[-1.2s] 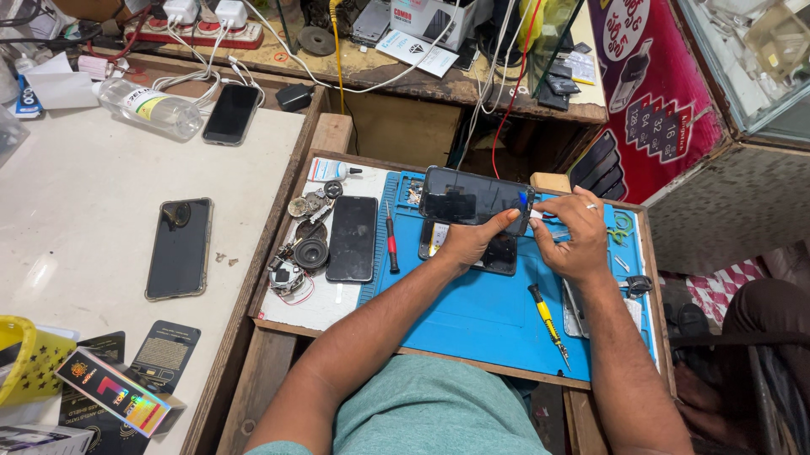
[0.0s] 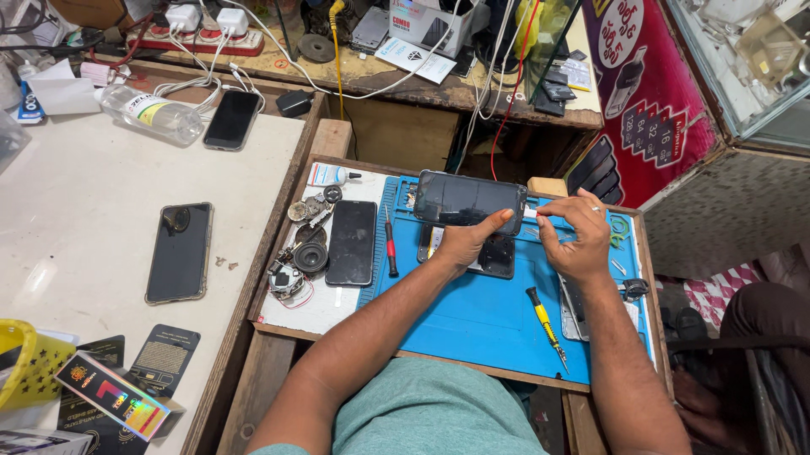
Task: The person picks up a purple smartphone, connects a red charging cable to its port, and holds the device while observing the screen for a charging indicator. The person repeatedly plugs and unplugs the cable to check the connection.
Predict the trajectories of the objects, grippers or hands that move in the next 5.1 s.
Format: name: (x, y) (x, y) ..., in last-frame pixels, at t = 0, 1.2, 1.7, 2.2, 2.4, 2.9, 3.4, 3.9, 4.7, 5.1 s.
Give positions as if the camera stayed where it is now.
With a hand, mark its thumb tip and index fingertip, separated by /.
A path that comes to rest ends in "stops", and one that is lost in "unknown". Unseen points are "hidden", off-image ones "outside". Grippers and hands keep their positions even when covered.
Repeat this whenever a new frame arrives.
left hand: (508, 215)/(506, 210) (509, 212)/(508, 210) (512, 212)/(511, 208) (511, 214)/(510, 207) (510, 215)/(510, 207) (510, 216)/(509, 208) (511, 218)/(511, 214) (513, 217)/(510, 213) (511, 218)/(511, 208) (514, 218)/(510, 193)

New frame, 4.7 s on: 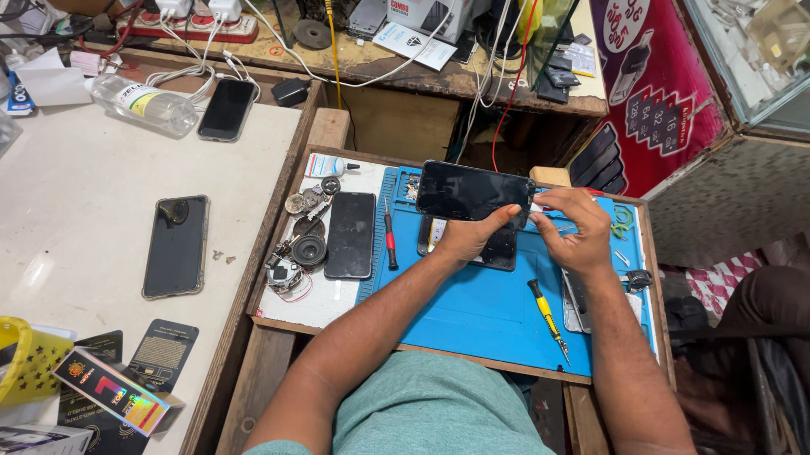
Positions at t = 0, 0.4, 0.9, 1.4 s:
purple smartphone: (475, 193) (477, 194) (478, 185) (494, 179)
left hand: (514, 209)/(514, 200) (516, 210)/(513, 185) (515, 214)/(464, 152) (498, 191)/(499, 189)
right hand: (532, 214)/(538, 200) (533, 213)/(539, 202) (532, 210)/(536, 203) (544, 213)/(544, 222)

